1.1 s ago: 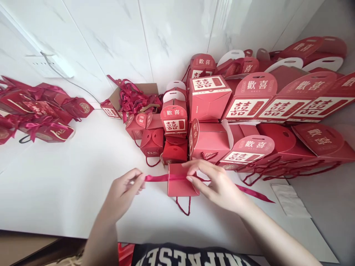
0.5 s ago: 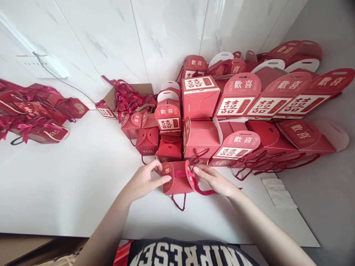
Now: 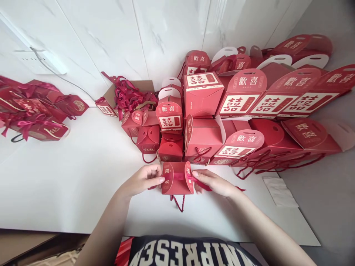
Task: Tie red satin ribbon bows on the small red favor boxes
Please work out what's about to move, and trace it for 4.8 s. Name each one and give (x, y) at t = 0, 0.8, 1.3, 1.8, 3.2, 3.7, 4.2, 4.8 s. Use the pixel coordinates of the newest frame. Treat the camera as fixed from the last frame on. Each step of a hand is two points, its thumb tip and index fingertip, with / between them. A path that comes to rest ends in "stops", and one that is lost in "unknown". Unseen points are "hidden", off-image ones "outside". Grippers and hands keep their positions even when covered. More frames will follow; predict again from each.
small red favor box with cord handles: (177, 179) (188, 175) (188, 175) (189, 175) (190, 183) stops
red satin ribbon: (182, 177) (180, 170) (179, 170) (183, 171) (200, 143) (202, 142) (202, 142) (199, 149)
left hand: (166, 177)/(156, 181) (158, 172)/(149, 177) (145, 174)/(138, 185) (146, 171)/(138, 183) (208, 125)/(200, 128) (210, 125)/(207, 119) (211, 109)/(212, 116) (226, 114)/(221, 123)
right hand: (193, 171)/(195, 186) (208, 164)/(214, 172) (217, 164)/(213, 164) (230, 155)/(232, 151) (210, 129)/(228, 106) (219, 122)/(225, 124) (211, 129)/(220, 133) (217, 126)/(226, 127)

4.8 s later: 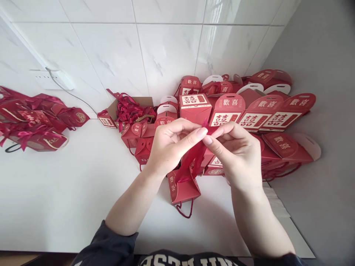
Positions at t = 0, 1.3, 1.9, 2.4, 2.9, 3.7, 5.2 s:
small red favor box with cord handles: (184, 186) (189, 191) (190, 192) (189, 195) (188, 194) (188, 194) (191, 189)
red satin ribbon: (192, 157) (202, 158) (205, 154) (173, 173) (179, 178) (188, 177) (185, 189)
left hand: (210, 130)/(208, 136) (193, 202)/(190, 176) (192, 191)/(190, 191) (191, 187)/(190, 173) (190, 187)/(188, 184) (192, 189)/(190, 193) (194, 183)/(185, 192)
right hand: (205, 138)/(212, 140) (208, 146)/(210, 149) (216, 136)/(220, 143) (186, 170)/(174, 162) (193, 185)/(186, 183) (191, 177)/(188, 177) (171, 222)/(165, 231)

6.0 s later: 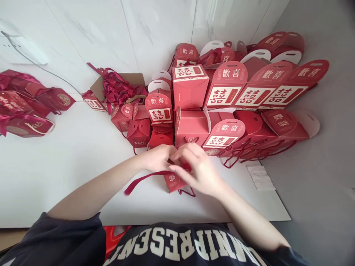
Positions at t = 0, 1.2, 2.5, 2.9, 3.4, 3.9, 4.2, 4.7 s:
red satin ribbon: (164, 173) (179, 169) (179, 175) (179, 177) (180, 179) (180, 177) (179, 172) (182, 178)
left hand: (182, 172)/(177, 173) (173, 169)/(171, 174) stops
right hand: (170, 170)/(172, 165) (180, 172)/(181, 173) (180, 169)/(176, 168) (179, 168)/(174, 169) (182, 168)/(179, 170) (185, 170)/(177, 166) (185, 172)/(177, 166) (186, 168)/(180, 164)

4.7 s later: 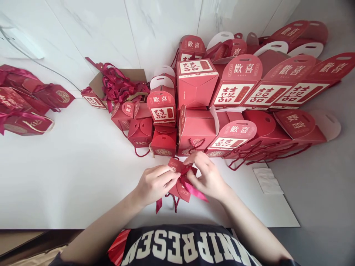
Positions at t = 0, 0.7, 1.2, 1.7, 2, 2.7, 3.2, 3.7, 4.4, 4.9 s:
red satin ribbon: (186, 182) (191, 173) (188, 178) (179, 178) (179, 177) (181, 179) (181, 177) (181, 174) stops
left hand: (175, 174)/(178, 177) (176, 176)/(180, 177) (177, 187)/(182, 185) (173, 176)/(173, 177) (172, 175)/(162, 183) (171, 176)/(167, 183) (173, 176)/(162, 185) (166, 179)/(163, 188) (169, 174)/(159, 185) (163, 179)/(158, 185)
right hand: (190, 171)/(184, 168) (213, 169)/(206, 167) (184, 167)/(187, 181) (188, 178)/(192, 181) (189, 177)/(196, 183) (194, 176)/(203, 182) (190, 173)/(198, 180) (194, 170)/(205, 178) (184, 175)/(200, 176) (194, 169)/(206, 176)

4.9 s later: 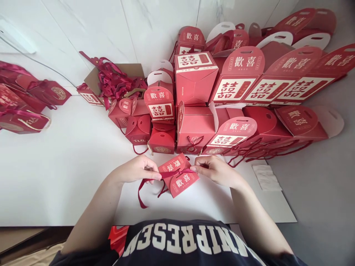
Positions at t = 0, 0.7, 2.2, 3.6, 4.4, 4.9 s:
left hand: (162, 177)/(157, 183) (175, 176)/(173, 175) (181, 172)/(177, 168) (178, 168)/(173, 169) (180, 174)/(177, 168) (173, 170)/(177, 174)
right hand: (192, 167)/(204, 174) (190, 167)/(201, 173) (181, 166)/(181, 165) (184, 170)/(182, 173) (186, 172)/(180, 175) (185, 170)/(183, 172)

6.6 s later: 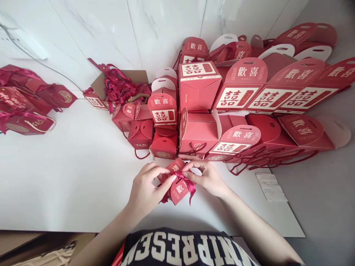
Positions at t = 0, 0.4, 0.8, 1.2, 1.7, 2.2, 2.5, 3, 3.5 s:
left hand: (171, 176)/(169, 176) (170, 177)/(168, 181) (168, 185)/(170, 186) (168, 187)/(171, 184) (167, 181)/(168, 168) (168, 178)/(168, 168) (169, 176)/(169, 173) (161, 177)/(162, 181) (164, 175)/(170, 172)
right hand: (183, 172)/(182, 174) (187, 172)/(189, 176) (189, 174)/(191, 178) (188, 174)/(190, 178) (187, 173)/(189, 178) (187, 173)/(188, 177) (187, 173)/(188, 177) (193, 170)/(194, 175) (195, 167)/(190, 165)

